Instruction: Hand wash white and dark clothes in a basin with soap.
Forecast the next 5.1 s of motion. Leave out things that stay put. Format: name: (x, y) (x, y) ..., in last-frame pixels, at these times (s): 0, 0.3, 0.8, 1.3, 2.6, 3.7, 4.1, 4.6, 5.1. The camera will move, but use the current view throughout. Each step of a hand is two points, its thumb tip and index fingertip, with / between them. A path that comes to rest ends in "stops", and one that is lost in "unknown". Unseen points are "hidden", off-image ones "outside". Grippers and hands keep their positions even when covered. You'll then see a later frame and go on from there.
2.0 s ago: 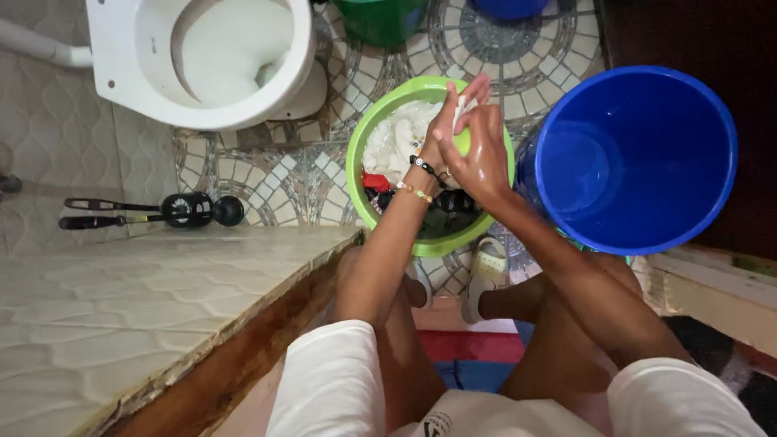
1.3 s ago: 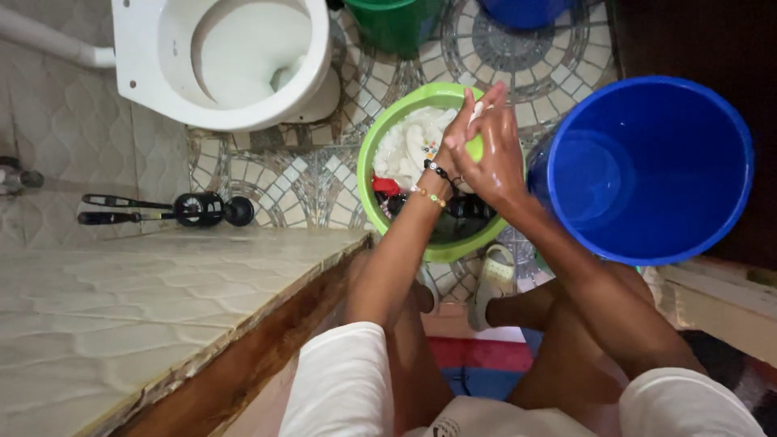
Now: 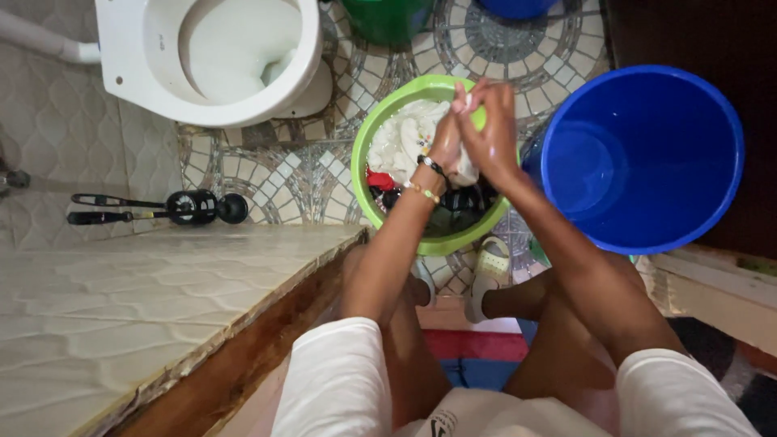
green soap bar: (478, 119) (490, 133) (478, 159) (451, 148) (490, 122) (515, 112) (503, 107) (474, 118) (480, 110)
white shirt with blue lettering: (459, 152) (463, 134) (473, 136) (445, 134) (463, 163) (479, 157) (478, 154) (471, 147) (461, 134)
left hand: (452, 85)/(494, 83) (412, 85)/(440, 87) (446, 97)/(451, 120) (437, 103)/(454, 109) (449, 105)/(455, 133) (466, 114)/(477, 120) (458, 106)/(473, 110) (454, 100)/(472, 98) (448, 95)/(456, 74)
right hand: (454, 106)/(476, 106) (507, 86)/(492, 104) (485, 119)/(471, 120) (435, 159)/(448, 130) (469, 115)/(482, 107) (495, 95)/(500, 101) (485, 123)/(497, 91) (451, 109)/(477, 104) (464, 103)/(475, 93)

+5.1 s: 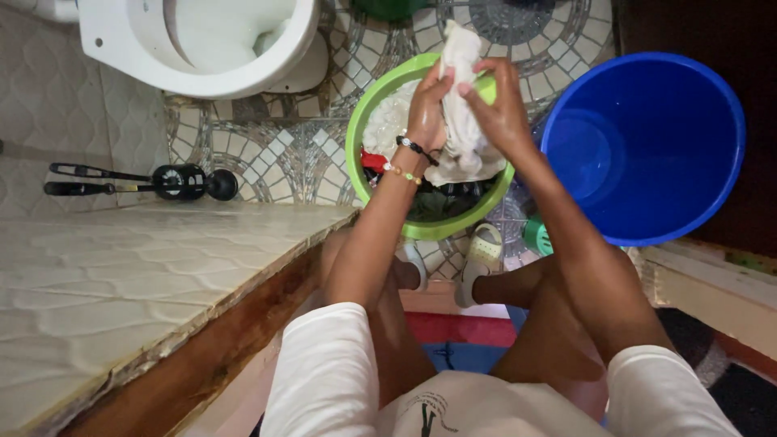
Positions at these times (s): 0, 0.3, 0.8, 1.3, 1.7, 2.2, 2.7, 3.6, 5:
green soap bar: (486, 90) (476, 102) (545, 108) (535, 105) (552, 102) (573, 115) (599, 117) hidden (479, 114)
white shirt with blue lettering: (464, 115) (455, 104) (500, 101) (494, 100) (481, 92) (517, 93) (536, 94) (450, 113) (472, 65)
left hand: (453, 72)/(462, 51) (439, 60)/(447, 35) (458, 65)/(452, 40) (490, 82)/(484, 98) (456, 56)/(441, 48) (490, 113)/(481, 89) (479, 112)/(478, 104) (502, 111)/(504, 104) (460, 73)/(484, 68)
right hand: (470, 82)/(482, 72) (451, 113)/(465, 78) (541, 70)/(509, 47) (520, 61)/(509, 45) (530, 65)/(536, 57) (582, 63)/(545, 41) (626, 64)/(580, 38) (494, 78)/(486, 97) (465, 109)/(485, 95)

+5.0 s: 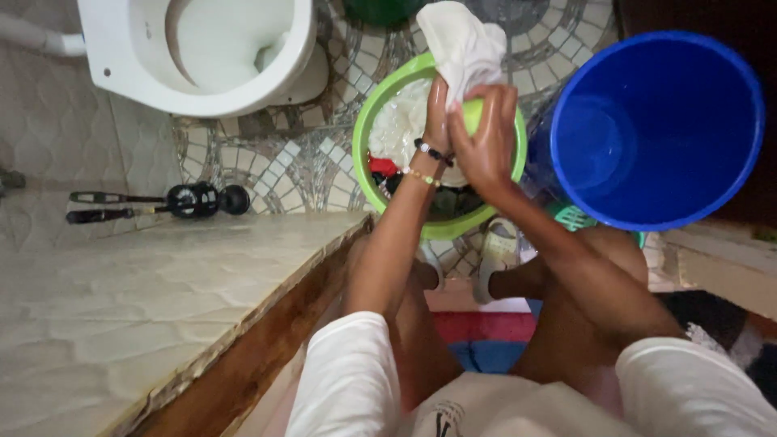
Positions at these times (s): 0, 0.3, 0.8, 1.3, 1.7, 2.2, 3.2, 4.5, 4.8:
green soap bar: (472, 115) (482, 97) (510, 88) (475, 109) (442, 128) (443, 119) (389, 127) (468, 136) (483, 120)
white shirt with blue lettering: (463, 67) (465, 80) (471, 102) (445, 139) (441, 157) (445, 165) (436, 152) (467, 103) (466, 110)
left hand: (451, 76)/(475, 68) (448, 77)/(474, 65) (421, 66)/(477, 56) (424, 95)/(416, 101) (425, 132)/(413, 127) (425, 143)/(419, 128) (430, 103)/(428, 115) (464, 68)/(478, 78) (465, 74)/(481, 77)
right hand: (458, 112)/(476, 97) (469, 80)/(490, 76) (514, 33)/(514, 47) (463, 120)/(463, 103) (440, 135)/(450, 112) (435, 122)/(449, 94) (379, 103)/(374, 122) (498, 102)/(465, 91) (497, 79)/(464, 76)

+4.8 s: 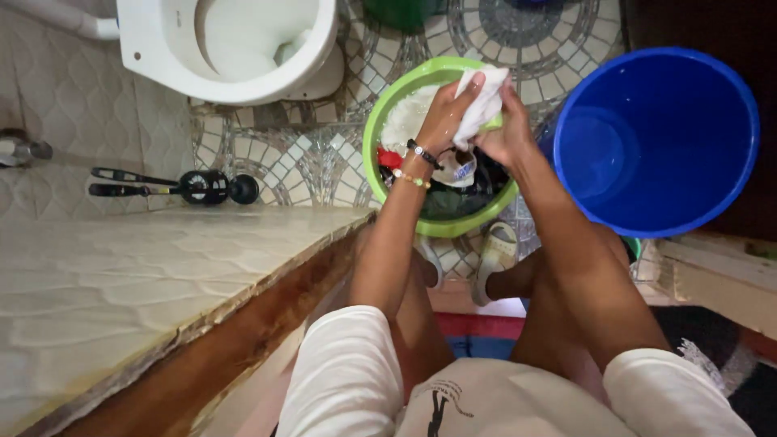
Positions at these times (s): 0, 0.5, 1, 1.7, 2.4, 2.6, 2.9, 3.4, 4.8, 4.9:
green soap bar: (492, 123) (496, 110) (445, 100) (459, 82) (473, 66) (453, 107) (502, 97) (532, 28) (488, 139) (488, 139)
white shirt with blue lettering: (476, 112) (466, 99) (424, 102) (437, 92) (435, 111) (437, 96) (454, 97) (471, 113) (464, 98) (472, 101)
left hand: (477, 76)/(493, 80) (455, 40)/(466, 21) (424, 54)/(471, 32) (442, 48)/(491, 34) (436, 62)/(478, 45) (435, 62)/(461, 61) (468, 54)/(465, 66) (438, 62)/(481, 64) (449, 51)/(477, 32) (459, 55)/(490, 40)
right hand: (507, 83)/(475, 78) (468, 126)/(478, 79) (421, 111)/(443, 89) (434, 100)/(457, 82) (434, 86)/(463, 77) (415, 143)/(439, 116) (464, 106)/(471, 96) (465, 65)/(486, 52) (488, 111)/(497, 121) (500, 76)/(499, 80)

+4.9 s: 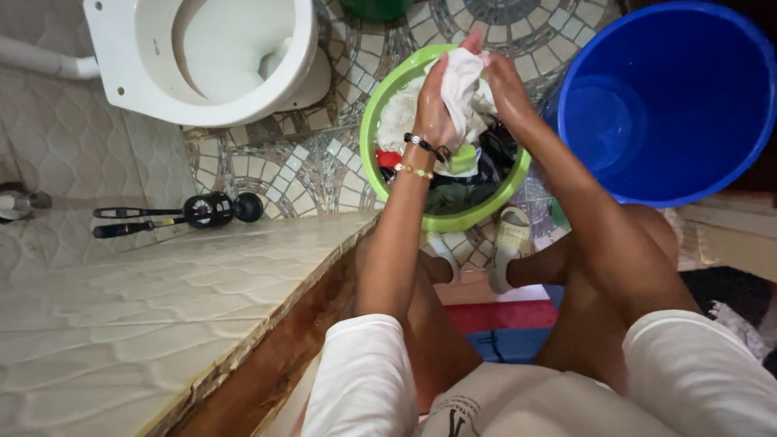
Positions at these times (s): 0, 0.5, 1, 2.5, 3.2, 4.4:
white shirt with blue lettering: (461, 97) (479, 97) (469, 93) (475, 118) (450, 141) (451, 112)
left hand: (441, 55)/(471, 35) (451, 48)/(456, 47) (438, 53)/(437, 43) (466, 65)/(474, 82) (451, 74)/(463, 81) (411, 57)/(414, 83)
right hand: (486, 68)/(486, 72) (521, 21)/(513, 39) (493, 55)/(500, 29) (475, 53)/(471, 66) (441, 95)/(447, 104) (462, 67)/(461, 65)

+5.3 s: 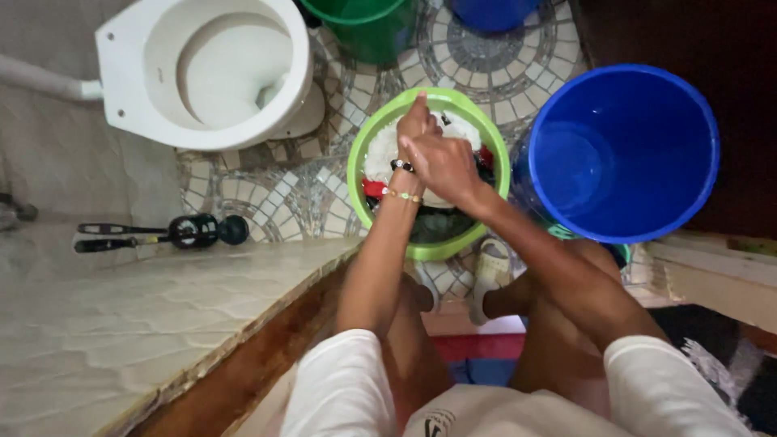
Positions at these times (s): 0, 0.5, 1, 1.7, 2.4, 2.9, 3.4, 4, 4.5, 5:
green soap bar: (483, 191) (483, 191) (483, 191) (478, 193) (476, 195) (474, 178) (435, 116) (436, 128) (442, 138) (432, 133)
white shirt with blue lettering: (439, 188) (442, 145) (470, 131) (439, 183) (436, 145) (437, 150) (429, 144) (446, 176) (446, 189) (442, 189)
left hand: (430, 106)/(432, 121) (399, 95)/(423, 101) (447, 95)/(459, 97) (403, 88)/(417, 117) (396, 85)/(410, 111) (411, 86)/(415, 90) (421, 138)/(412, 131) (426, 151)/(420, 148) (425, 170)/(422, 163) (419, 155)/(408, 145)
right hand: (410, 144)/(422, 154) (448, 104)/(457, 110) (473, 93)/(465, 79) (406, 117)/(405, 97) (474, 181)/(487, 172) (469, 173)/(480, 158) (425, 133)/(433, 114) (439, 153)/(440, 112) (442, 124)/(444, 134) (419, 146)/(439, 122)

